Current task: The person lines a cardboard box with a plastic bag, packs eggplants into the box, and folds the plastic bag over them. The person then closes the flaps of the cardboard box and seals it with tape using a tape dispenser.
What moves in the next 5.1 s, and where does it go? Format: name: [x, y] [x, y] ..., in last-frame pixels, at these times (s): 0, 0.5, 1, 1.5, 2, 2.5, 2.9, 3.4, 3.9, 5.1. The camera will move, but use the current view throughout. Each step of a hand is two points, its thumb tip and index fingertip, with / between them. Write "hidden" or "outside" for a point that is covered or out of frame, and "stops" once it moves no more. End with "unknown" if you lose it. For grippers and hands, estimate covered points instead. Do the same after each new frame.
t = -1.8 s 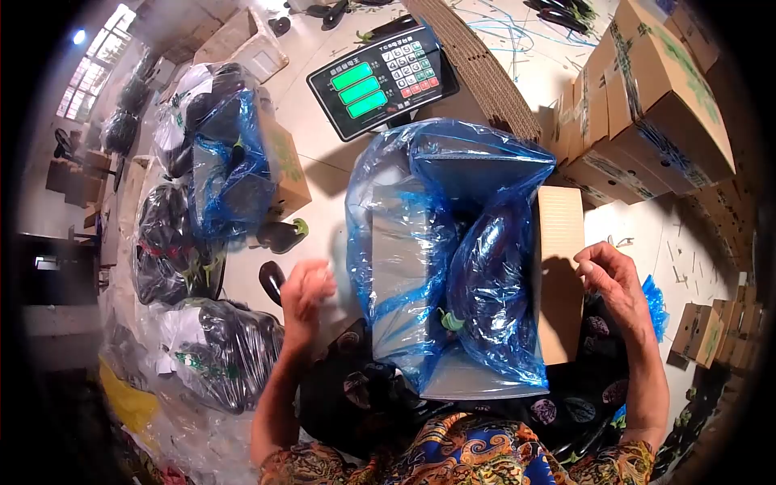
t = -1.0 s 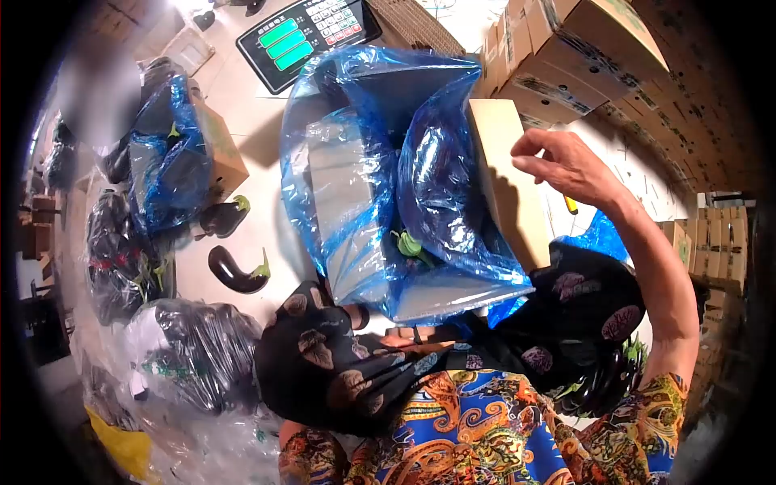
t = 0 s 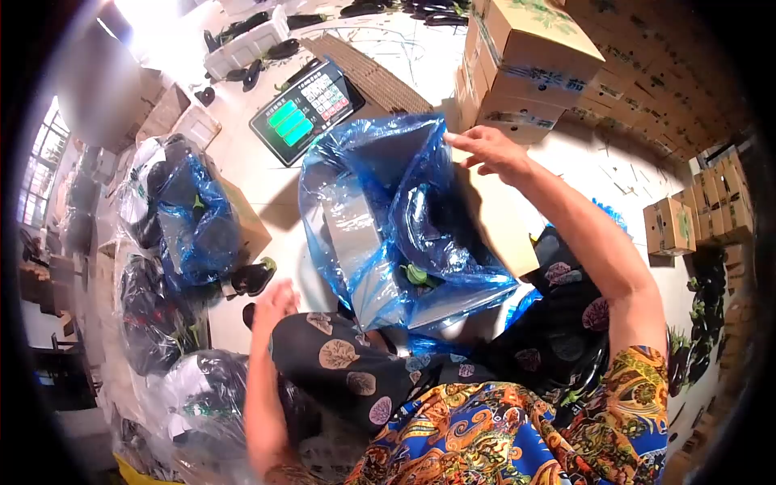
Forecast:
blue plastic bag with eggplants: [394, 224] [423, 222] [412, 254] [412, 254] [412, 254] [412, 254] [412, 254] [412, 254] [417, 247] [405, 223]
left hand: [287, 287]/[290, 279] [412, 188]/[413, 181] [317, 287]/[318, 284] [361, 299]/[356, 297] [362, 294]/[356, 292] [359, 295]/[354, 294] [352, 306]/[347, 305] [316, 308]/[313, 307] [357, 251]/[354, 228] [400, 247]/[423, 194]
right hand: [444, 135]/[455, 149] [452, 182]/[444, 179] [566, 195]/[556, 189] [495, 225]/[488, 227] [489, 241]/[480, 240] [492, 241]/[496, 232] [480, 216]/[474, 209] [499, 216]/[500, 210] [510, 292]/[504, 281] [425, 304]/[443, 291]

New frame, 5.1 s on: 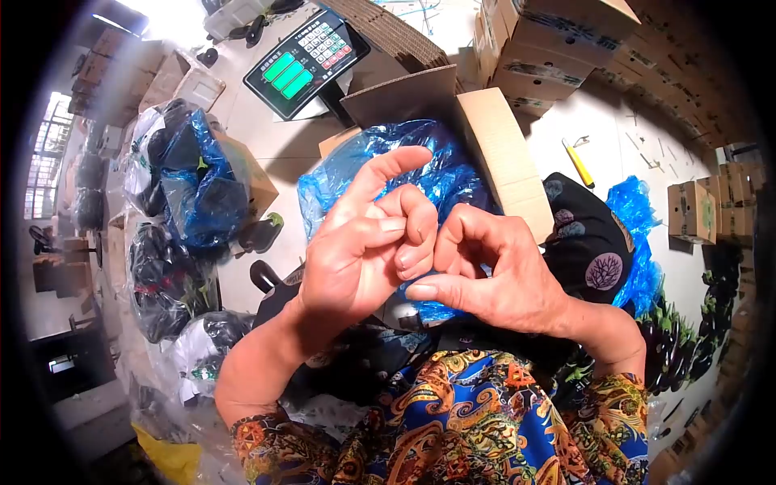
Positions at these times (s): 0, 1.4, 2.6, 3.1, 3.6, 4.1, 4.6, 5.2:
blue plastic bag with eggplants: [394, 188] [394, 188] [416, 222] [416, 196] [433, 199] [435, 188] [432, 191] [424, 177]
left hand: [387, 219]/[420, 152] [420, 226]/[392, 151] [375, 218]/[383, 210] [413, 238]/[427, 244] [386, 190]/[409, 136] [397, 245]/[409, 233] [407, 205]/[420, 196] [367, 130]/[360, 128]
right hand: [417, 288]/[440, 272] [455, 243]/[455, 241] [493, 219]/[488, 183] [414, 246]/[397, 212] [456, 216]/[448, 226] [454, 168]/[443, 165] [401, 136]/[394, 142] [403, 197]/[411, 190]

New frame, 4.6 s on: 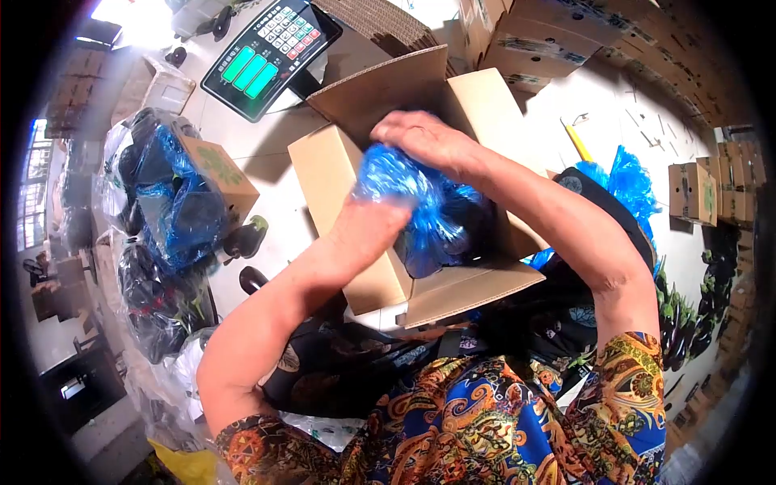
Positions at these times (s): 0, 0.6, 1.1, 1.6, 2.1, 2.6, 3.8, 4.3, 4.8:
blue plastic bag with eggplants: [422, 204] [412, 186] [422, 182] [433, 202] [433, 202] [433, 202] [411, 223] [411, 218] [427, 208]
left hand: [395, 215]/[408, 203] [341, 132]/[334, 129] [364, 106]/[367, 99] [402, 190]/[392, 148] [414, 198]/[397, 144] [421, 228]/[409, 148] [400, 224]/[427, 170] [401, 219]/[427, 172] [408, 220]/[433, 176]
right hand: [382, 136]/[375, 141] [390, 203]/[399, 193] [384, 204]/[385, 197] [454, 314]/[437, 268] [454, 249]/[449, 215] [476, 229]/[494, 238] [471, 230]/[437, 220] [482, 209]/[441, 201] [466, 214]/[441, 208]

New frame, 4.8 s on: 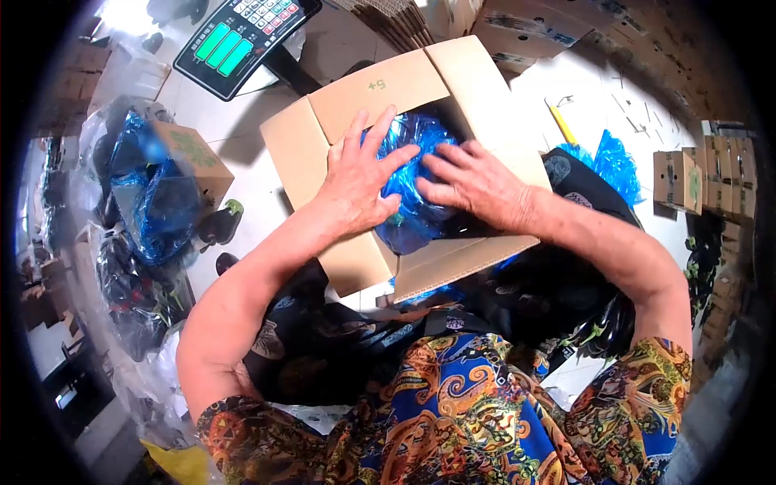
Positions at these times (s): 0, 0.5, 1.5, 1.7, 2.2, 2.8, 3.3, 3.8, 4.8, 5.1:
blue plastic bag with eggplants: [415, 179] [424, 170] [416, 165] [414, 174] [406, 174] [397, 180] [384, 185] [381, 192] [404, 196] [402, 193]
left hand: [389, 197]/[416, 151] [404, 212]/[428, 159] [436, 204]/[444, 160] [404, 136]/[383, 101] [405, 162]/[361, 106] [391, 147]/[361, 94] [383, 128]/[356, 106] [359, 128]/[352, 113] [399, 144]/[365, 110] [381, 133]/[357, 101]
right hand: [451, 191]/[425, 184] [462, 201]/[453, 170] [447, 143]/[434, 177] [437, 150]/[426, 177] [422, 167]/[441, 175] [418, 189]/[452, 155] [410, 150]/[407, 120] [384, 145]/[377, 118] [421, 150]/[395, 122] [435, 164]/[394, 113]

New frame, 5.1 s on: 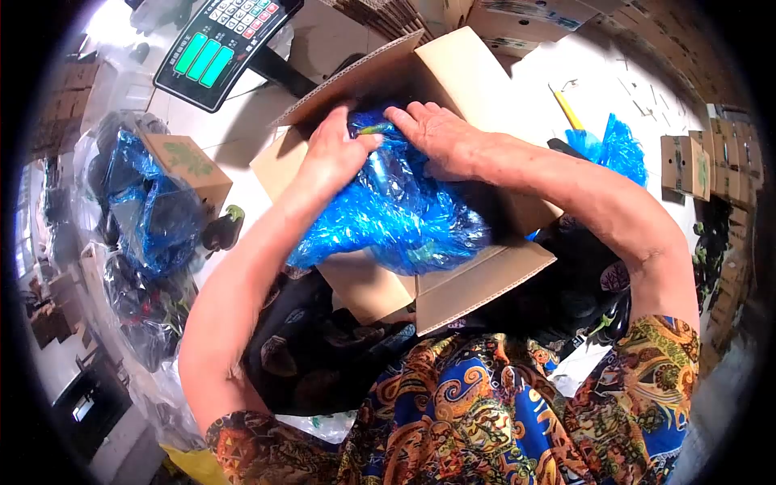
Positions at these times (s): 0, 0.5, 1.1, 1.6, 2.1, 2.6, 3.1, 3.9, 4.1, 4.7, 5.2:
cardboard box being packed: [406, 182] [406, 182] [406, 182] [406, 182] [406, 182] [421, 183] [418, 176] [426, 180] [426, 179] [401, 204] [383, 199]
blue plastic bag with eggplants: [400, 200] [403, 192] [399, 195] [398, 188] [403, 195] [419, 185] [411, 165] [411, 165] [411, 165] [411, 165] [375, 189]
left hand: [374, 136]/[347, 102] [332, 195]/[336, 178] [339, 145]/[340, 137] [334, 132]/[343, 120] [415, 204]/[411, 152] [430, 210]/[440, 148] [413, 175]/[426, 134] [421, 199]/[394, 134] [418, 228]/[393, 139] [420, 235]/[393, 136] [312, 166]/[295, 125]
right hand: [434, 164]/[388, 112] [430, 157]/[392, 107] [392, 208]/[391, 114] [397, 207]/[393, 112] [414, 196]/[406, 113] [490, 278]/[498, 268] [448, 246]/[437, 221] [438, 210]/[445, 176] [446, 215]/[442, 176] [488, 175]/[491, 166] [420, 192]/[412, 141]

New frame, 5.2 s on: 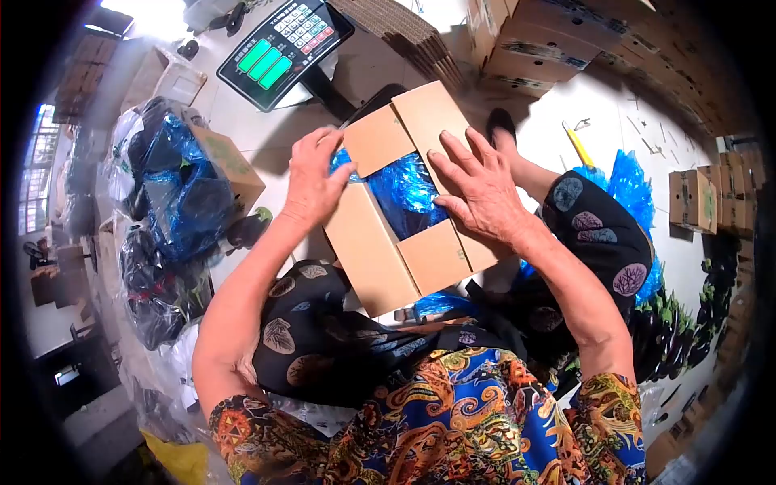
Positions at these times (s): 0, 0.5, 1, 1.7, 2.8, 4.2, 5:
cardboard box being packed: [410, 200] [410, 193] [417, 188] [420, 188] [422, 176] [411, 180] [411, 180]
yellow tape dispenser: hidden hidden hidden hidden [536, 206] [402, 144] [411, 161]
left hand: [351, 168]/[342, 130] [406, 224]/[403, 208] [379, 140]/[354, 114] [415, 137]/[392, 89] [418, 92]/[405, 89] [327, 136]/[357, 145] [304, 176]/[311, 184]
right hand: [442, 199]/[438, 155] [442, 198]/[465, 129] [433, 186]/[475, 121] [432, 178]/[459, 100] [545, 210]/[551, 201] [424, 178]/[415, 124] [448, 180]/[432, 138]

